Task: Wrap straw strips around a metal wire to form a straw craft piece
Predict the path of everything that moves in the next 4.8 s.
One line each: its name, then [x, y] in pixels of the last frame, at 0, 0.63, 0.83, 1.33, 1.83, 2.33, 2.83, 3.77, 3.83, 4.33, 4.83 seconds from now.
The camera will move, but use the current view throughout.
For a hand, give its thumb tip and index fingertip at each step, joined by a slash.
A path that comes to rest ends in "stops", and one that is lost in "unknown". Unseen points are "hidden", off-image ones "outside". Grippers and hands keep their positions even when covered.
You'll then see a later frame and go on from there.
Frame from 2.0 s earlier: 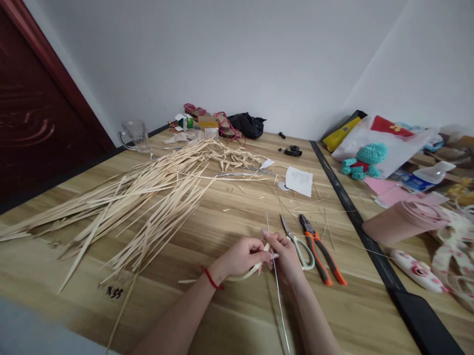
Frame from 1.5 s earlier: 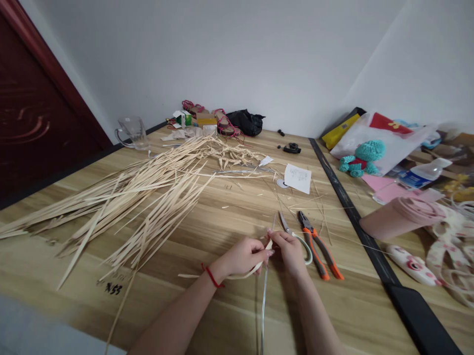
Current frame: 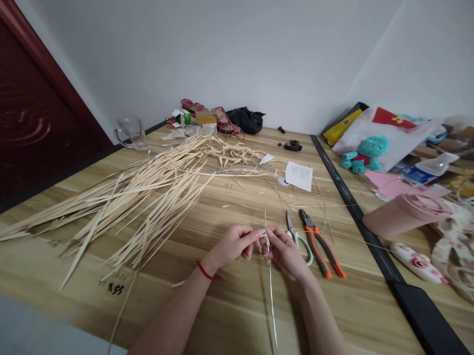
metal wire: [270, 276] [268, 278] [269, 284] [265, 287] [264, 287] [261, 288] [257, 284] [273, 278] [274, 278] [272, 279] [269, 282]
flat straw strip: [261, 242] [251, 231] [250, 231] [247, 232] [247, 233] [244, 230] [243, 235] [244, 224] stops
left hand: [262, 233]/[258, 249] [248, 223]/[251, 226] [247, 222]/[251, 226] [249, 223]/[252, 226] [249, 223]/[253, 228] [242, 216]/[248, 215] [222, 201]/[242, 204] [239, 219]/[233, 233] [239, 222]/[234, 235] [220, 218]/[222, 232] [237, 219]/[241, 211]
right hand: [269, 233]/[263, 233] [255, 242]/[247, 234] [248, 244]/[243, 238] [244, 244]/[241, 253] [243, 243]/[243, 256] [241, 246]/[238, 258] [239, 250]/[234, 257] [261, 235]/[255, 222] [261, 235]/[255, 221] [260, 234]/[255, 221] [254, 237]/[254, 219]

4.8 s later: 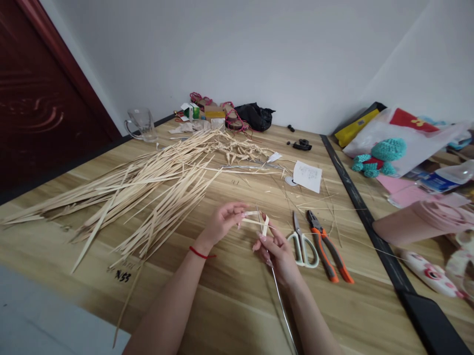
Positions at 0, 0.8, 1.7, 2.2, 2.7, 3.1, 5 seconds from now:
metal wire: [276, 281] [271, 280] [278, 283] [282, 284] [280, 287] [267, 271] [254, 262]
flat straw strip: [253, 221] [250, 223] [261, 221] [267, 220] [271, 215] [262, 216] [255, 227]
left hand: [245, 216]/[249, 208] [242, 215]/[245, 204] [273, 247]/[289, 261] unknown

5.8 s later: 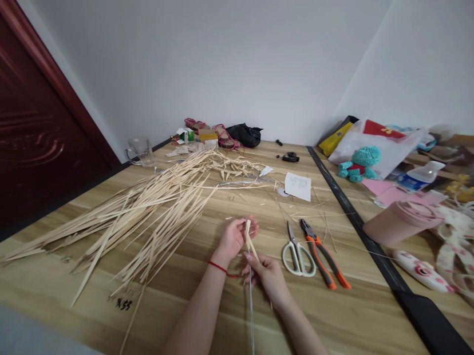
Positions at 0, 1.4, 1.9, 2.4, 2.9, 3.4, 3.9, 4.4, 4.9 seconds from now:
metal wire: [250, 286] [251, 284] [255, 278] [251, 279] [247, 268] [243, 269] [248, 268] [248, 274] [246, 268]
flat straw strip: [253, 250] [266, 264] [272, 265] [271, 271] [280, 274] [277, 276] [281, 281] [285, 286] [282, 279]
left hand: [246, 221]/[252, 218] [260, 225]/[261, 226] [267, 231]/[268, 238] [264, 228]/[266, 232] [267, 235]/[272, 236] [263, 230]/[267, 231] [267, 230]/[273, 233] [268, 234]/[271, 239] [263, 229]/[269, 236]
right hand: [248, 255]/[245, 271] [253, 256]/[248, 261] [258, 256]/[254, 255] [264, 251]/[263, 262] [271, 246]/[267, 260] [266, 251]/[262, 264] [270, 245]/[264, 253] [270, 247]/[266, 259] [270, 244]/[265, 254]

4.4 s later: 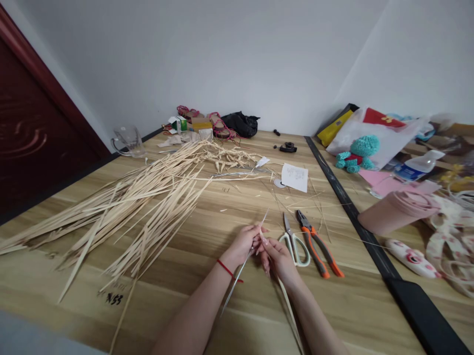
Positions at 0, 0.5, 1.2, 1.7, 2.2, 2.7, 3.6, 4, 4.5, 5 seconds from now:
metal wire: [242, 266] [240, 261] [246, 258] [247, 257] [247, 257] [248, 259] [248, 262] [251, 258] stops
flat straw strip: [278, 278] [276, 271] [274, 268] [280, 275] [281, 275] [283, 278] [284, 281] [282, 275] [279, 280] [277, 283]
left hand: [263, 226]/[266, 232] [258, 222]/[264, 228] [262, 225]/[267, 232] [263, 227]/[266, 233] [262, 227]/[269, 233] [263, 229]/[269, 234] [263, 229]/[269, 232] [262, 228]/[270, 233] [265, 229]/[273, 238] [264, 230]/[261, 248]
right hand: [264, 240]/[260, 251] [264, 237]/[260, 247] [264, 236]/[260, 244] [263, 239]/[261, 250] [266, 241]/[263, 250] [266, 241]/[265, 251] [266, 242]/[264, 252] [267, 238]/[264, 251] [270, 236]/[264, 238] [268, 238]/[263, 248]

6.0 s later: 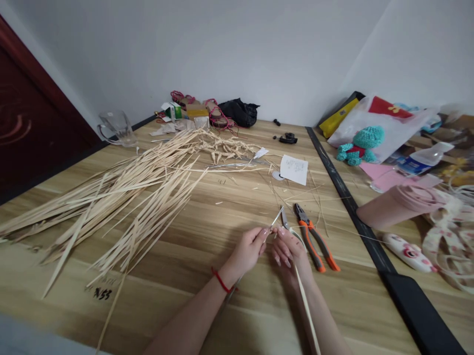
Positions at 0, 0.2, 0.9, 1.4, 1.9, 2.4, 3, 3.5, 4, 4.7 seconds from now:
metal wire: [259, 246] [266, 237] [264, 240] [264, 238] [255, 245] [253, 256] [254, 257] [255, 258] [255, 257] [262, 234]
flat straw strip: [298, 279] [303, 276] [301, 273] [279, 231] [260, 209] [259, 207] [247, 203] [252, 203] [245, 208] [263, 203]
left hand: [270, 231]/[275, 237] [272, 238]/[279, 241] [266, 241]/[269, 243] [271, 239]/[272, 244] [265, 227]/[271, 235] [261, 223]/[265, 222] [264, 228]/[265, 227] [265, 230]/[267, 228] [260, 224]/[264, 231] [265, 239]/[272, 226]
right hand: [281, 230]/[273, 233] [281, 230]/[272, 228] [275, 234]/[266, 228] [290, 224]/[279, 224] [268, 233]/[261, 236] [259, 241]/[258, 245] [258, 243]/[255, 243] [258, 245]/[257, 248] [259, 246]/[257, 249] [277, 226]/[264, 229]

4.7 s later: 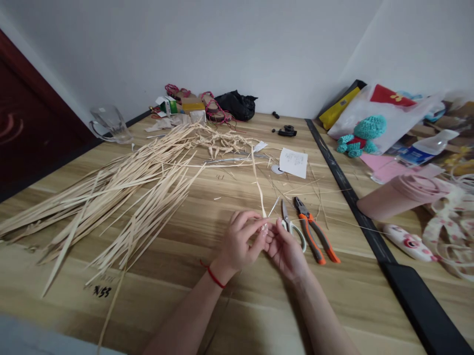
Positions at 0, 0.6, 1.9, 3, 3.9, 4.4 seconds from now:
metal wire: [261, 229] [261, 229] [247, 253] [254, 255] [249, 249] [247, 245]
flat straw strip: [261, 197] [267, 200] [290, 218] [266, 223] [262, 221] [260, 214]
left hand: [264, 233]/[271, 220] [265, 233]/[270, 224] [265, 228]/[266, 233] [275, 237]/[275, 223] [265, 223]/[269, 226] [259, 220]/[262, 219]
right hand: [277, 220]/[263, 223] [263, 234]/[257, 229] [353, 217]/[336, 208] [276, 227]/[273, 220] [271, 227]/[267, 223] [270, 225]/[276, 219]

